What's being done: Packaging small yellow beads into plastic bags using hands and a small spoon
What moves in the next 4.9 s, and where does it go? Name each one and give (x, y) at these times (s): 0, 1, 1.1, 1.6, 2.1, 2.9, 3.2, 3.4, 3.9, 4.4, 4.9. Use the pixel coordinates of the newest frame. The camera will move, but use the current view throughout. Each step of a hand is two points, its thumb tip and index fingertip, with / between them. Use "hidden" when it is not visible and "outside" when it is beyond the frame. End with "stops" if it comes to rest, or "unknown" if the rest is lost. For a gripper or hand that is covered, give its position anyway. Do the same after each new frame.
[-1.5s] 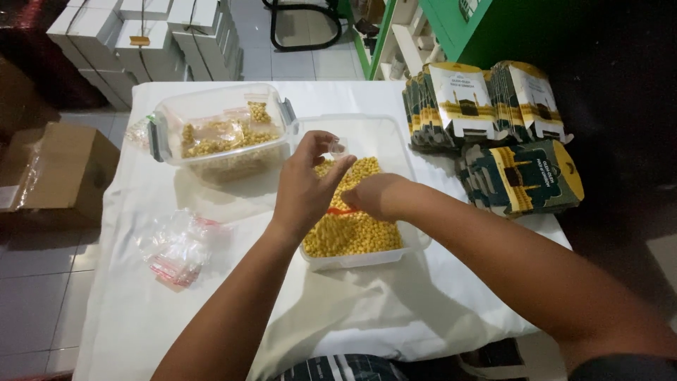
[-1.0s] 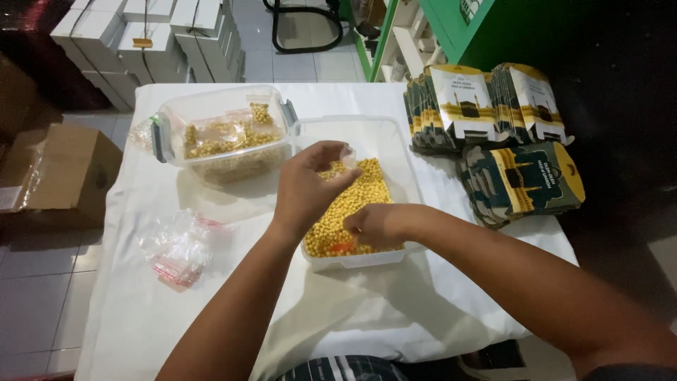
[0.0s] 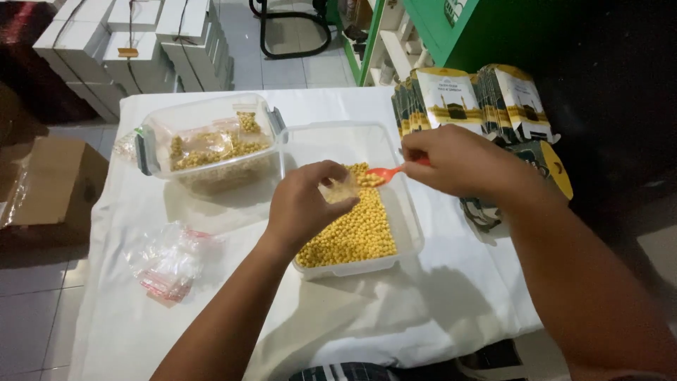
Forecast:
small orange plastic spoon: (396, 170) (347, 227) (349, 242) (358, 230) (401, 172) (399, 165) (400, 166) (401, 166) (389, 159) (356, 236) (345, 244)
small clear zip bag: (338, 190) (328, 176) (329, 176) (331, 183) (337, 188) (337, 188) (337, 189) (337, 190) (339, 186) (330, 175) (331, 176)
left hand: (351, 202)/(345, 175) (349, 176)/(334, 163) (349, 176)/(335, 163) (355, 186)/(343, 167) (357, 198)/(346, 170) (359, 201)/(349, 171) (357, 202)/(349, 172) (359, 202)/(350, 173) (359, 194)/(345, 172) (351, 178)/(336, 160) (353, 176)/(339, 162)
right hand: (402, 161)/(414, 175) (371, 228)/(366, 229) (370, 234)/(365, 234) (365, 227)/(370, 228) (415, 164)/(408, 165) (411, 160)/(402, 157) (413, 160)/(404, 159) (412, 161)/(404, 160) (417, 168)/(417, 171) (367, 229)/(366, 230) (361, 235)/(362, 236)

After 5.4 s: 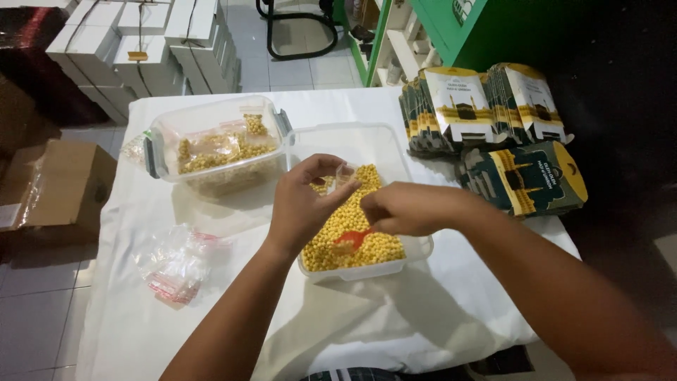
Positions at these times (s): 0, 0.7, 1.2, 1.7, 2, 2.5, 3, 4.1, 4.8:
small orange plastic spoon: (364, 234) (407, 179) (404, 167) (364, 230) (355, 247) stops
small clear zip bag: (337, 180) (349, 195) (347, 194) (344, 188) (349, 188) (355, 188) (357, 193) (353, 187) (232, 113)
left hand: (360, 182)/(345, 165) (363, 205)/(359, 181) (360, 203)/(353, 178) (362, 178)/(341, 175) (363, 182)/(342, 176) (350, 173)/(350, 172) (352, 177)/(352, 175) (346, 175)/(346, 180) (218, 96)/(212, 90)
right hand: (376, 228)/(374, 227) (415, 169)/(414, 173) (419, 155)/(425, 168) (382, 214)/(377, 215) (349, 206)/(346, 183) (374, 170)/(371, 169) (367, 174)/(367, 180) (364, 174)/(368, 177) (355, 224)/(365, 212)

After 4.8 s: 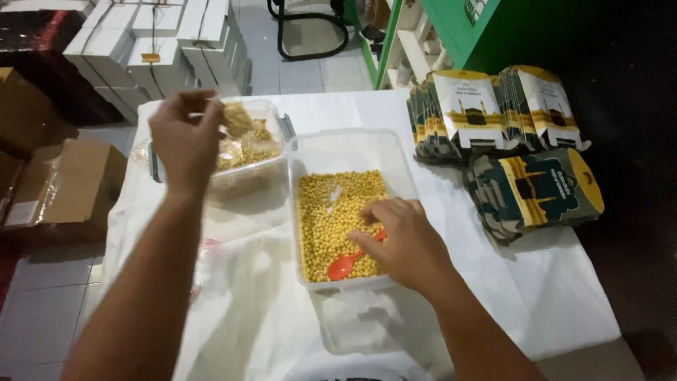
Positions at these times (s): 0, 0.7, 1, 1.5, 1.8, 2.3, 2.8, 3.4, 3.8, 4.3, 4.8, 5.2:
small clear zip bag: (236, 119) (221, 140) stops
small clear zip bag: hidden hidden (207, 271) (227, 242) (353, 211) (363, 201) (369, 211) (366, 207) (365, 208) (365, 215) (370, 223) (375, 222)
left hand: (219, 103)/(213, 97) (229, 292)/(216, 275) (208, 283)/(215, 275) (232, 240)/(226, 236) (343, 213)/(344, 199) (343, 199)/(338, 191) (370, 225)/(370, 220) (360, 216)/(364, 211) (366, 218)/(367, 218) (365, 226)/(360, 224) (372, 240)/(379, 208) (372, 233)/(381, 209)
right hand: (355, 235)/(366, 222) (351, 239)/(364, 242) (351, 239)/(364, 243) (344, 236)/(357, 228) (359, 218)/(358, 221) (386, 207)/(380, 217) (365, 230)/(371, 236) (370, 216)/(377, 234) (365, 221)/(368, 235) (367, 219)/(373, 233) (371, 221)/(377, 238) (372, 224)/(384, 238)

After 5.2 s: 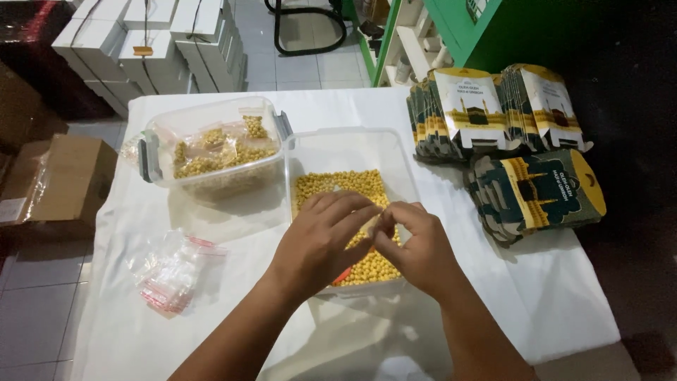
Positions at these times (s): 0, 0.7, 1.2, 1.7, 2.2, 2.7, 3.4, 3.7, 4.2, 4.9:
small orange plastic spoon: (344, 275) (344, 275) (337, 260) (347, 265) (391, 229) (418, 195) (412, 197) (412, 194) (366, 243) (362, 250)
small clear zip bag: (373, 225) (341, 199) (346, 186) (342, 186) (346, 195) (353, 206) (354, 208) (354, 208) (341, 187) (342, 189)
left hand: (371, 237)/(380, 212) (361, 203)/(352, 182) (363, 193)/(353, 170) (358, 190)/(348, 165) (364, 201)/(355, 179) (366, 221)/(364, 185) (366, 221)/(365, 190) (364, 219)/(364, 191) (359, 190)/(349, 166) (357, 194)/(349, 169)
right hand: (370, 227)/(383, 242) (377, 227)/(365, 226) (353, 251)/(348, 252) (357, 261)/(359, 261) (406, 220)/(400, 222) (433, 184)/(426, 180) (429, 190)/(429, 192) (437, 186)/(433, 183) (384, 235)/(383, 238) (380, 238)/(378, 236)

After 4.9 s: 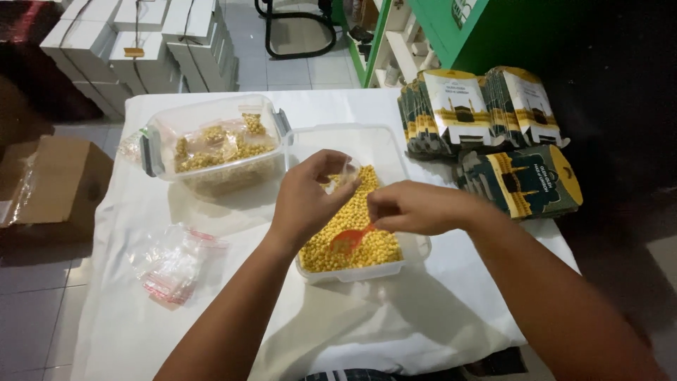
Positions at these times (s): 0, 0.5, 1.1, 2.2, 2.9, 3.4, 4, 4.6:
small orange plastic spoon: (363, 233) (424, 174) (418, 179) (354, 217) (358, 236) (411, 190) stops
small clear zip bag: (342, 178) (349, 189) (350, 194) (339, 174) (338, 179) (346, 190) (351, 195) (349, 195)
left hand: (356, 182)/(348, 160) (364, 199)/(360, 170) (365, 207)/(365, 178) (358, 180)/(346, 156) (356, 182)/(345, 158) (361, 198)/(359, 171) (364, 209)/(364, 178) (362, 207)/(363, 179)
right hand: (377, 224)/(375, 224) (429, 173)/(426, 172) (426, 179)/(422, 177) (363, 216)/(363, 218) (368, 229)/(368, 231) (423, 184)/(419, 182) (419, 181)/(416, 176) (419, 181)/(414, 175)

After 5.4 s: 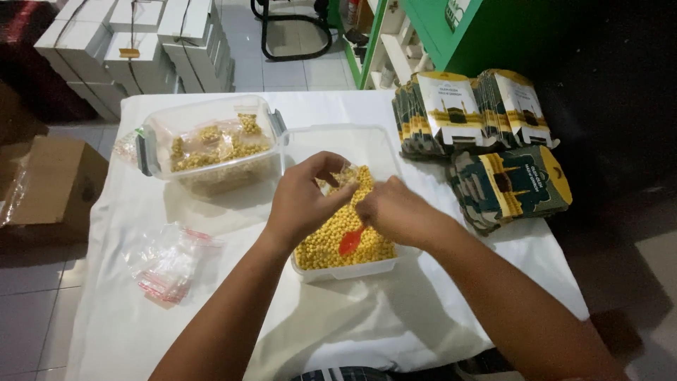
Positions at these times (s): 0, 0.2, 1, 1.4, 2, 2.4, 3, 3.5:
small orange plastic spoon: (360, 232) (347, 240) stops
small clear zip bag: (341, 181) (342, 179) (354, 181) (357, 192) (354, 195) (354, 190) (316, 166) hidden
left hand: (355, 186)/(346, 163) (354, 187)/(342, 170) (341, 170)/(346, 168) (349, 181)/(349, 177) (351, 183)/(351, 180) (346, 180)/(344, 183) (306, 144)/(306, 143) (218, 114)/(205, 99)
right hand: (365, 216)/(369, 227) (356, 222)/(354, 194) (368, 174)/(365, 177) (365, 176)/(364, 179) (359, 180)/(359, 182) (360, 178)/(366, 183) (345, 219)/(361, 183) (346, 220)/(356, 206)

